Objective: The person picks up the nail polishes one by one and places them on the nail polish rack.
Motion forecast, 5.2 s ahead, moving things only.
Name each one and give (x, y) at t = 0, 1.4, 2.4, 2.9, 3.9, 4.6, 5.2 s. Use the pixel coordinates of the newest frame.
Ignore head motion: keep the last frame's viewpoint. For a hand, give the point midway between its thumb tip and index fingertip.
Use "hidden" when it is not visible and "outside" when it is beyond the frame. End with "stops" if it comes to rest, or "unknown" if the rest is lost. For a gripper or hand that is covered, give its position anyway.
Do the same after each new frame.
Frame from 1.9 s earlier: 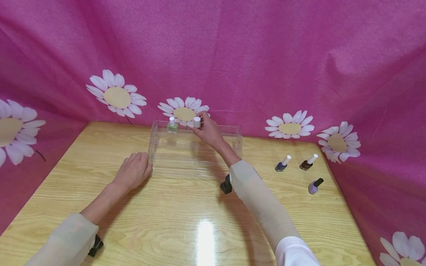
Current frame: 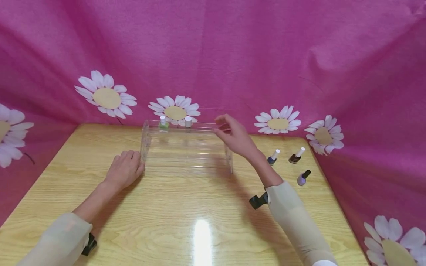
lavender nail polish with black cap: (304, 178) (304, 178) (304, 177) (303, 177) (300, 176) (293, 159) (269, 138)
right hand: (218, 127) (297, 146) (302, 169) (301, 172) (299, 173) (295, 155) (271, 136)

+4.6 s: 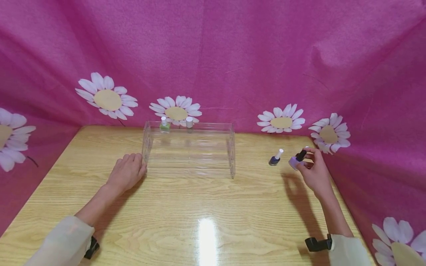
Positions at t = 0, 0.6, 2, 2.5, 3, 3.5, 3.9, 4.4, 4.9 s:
lavender nail polish with black cap: (298, 159) (272, 138) (241, 121) (229, 120) (223, 123) stops
right hand: (299, 155) (274, 135) (244, 119) (232, 119) (226, 121) (223, 123) stops

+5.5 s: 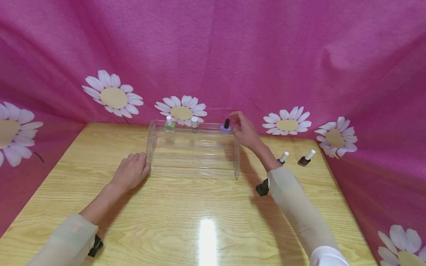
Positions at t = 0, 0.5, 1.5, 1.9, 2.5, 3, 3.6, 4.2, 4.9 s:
right hand: (233, 123) (247, 124) (284, 133) (285, 140) (281, 147) (280, 153) (282, 156) (280, 160) (281, 154)

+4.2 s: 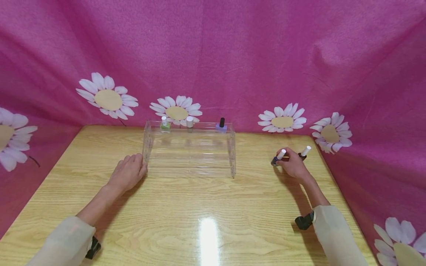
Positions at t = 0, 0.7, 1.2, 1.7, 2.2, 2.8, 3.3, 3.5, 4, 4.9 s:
navy nail polish with white cap: (278, 157) (276, 152) (268, 138) (249, 127) (227, 121) (199, 119) (181, 121) (175, 124) (166, 130) (165, 136)
right hand: (276, 157) (276, 151) (268, 136) (250, 126) (228, 121) (201, 119) (184, 121) (178, 124) (169, 130) (168, 135)

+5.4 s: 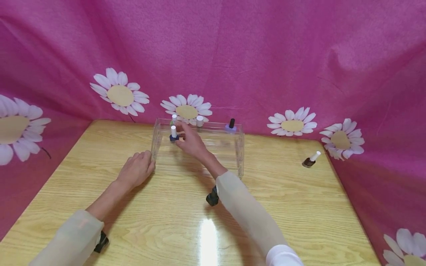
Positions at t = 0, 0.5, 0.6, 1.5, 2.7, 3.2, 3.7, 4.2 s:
right hand: (179, 133) (196, 134) (198, 133) (256, 130) (312, 145) (316, 152) (312, 154) (310, 156)

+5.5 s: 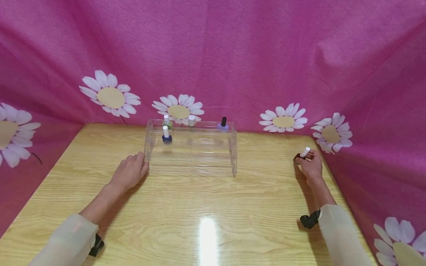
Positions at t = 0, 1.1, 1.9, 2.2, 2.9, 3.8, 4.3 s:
dark burgundy nail polish with white cap: (302, 155) (281, 136) (247, 123) (234, 118) (208, 121) (193, 132) (192, 134)
right hand: (300, 155) (281, 134) (247, 123) (234, 118) (210, 121) (195, 132) (194, 135)

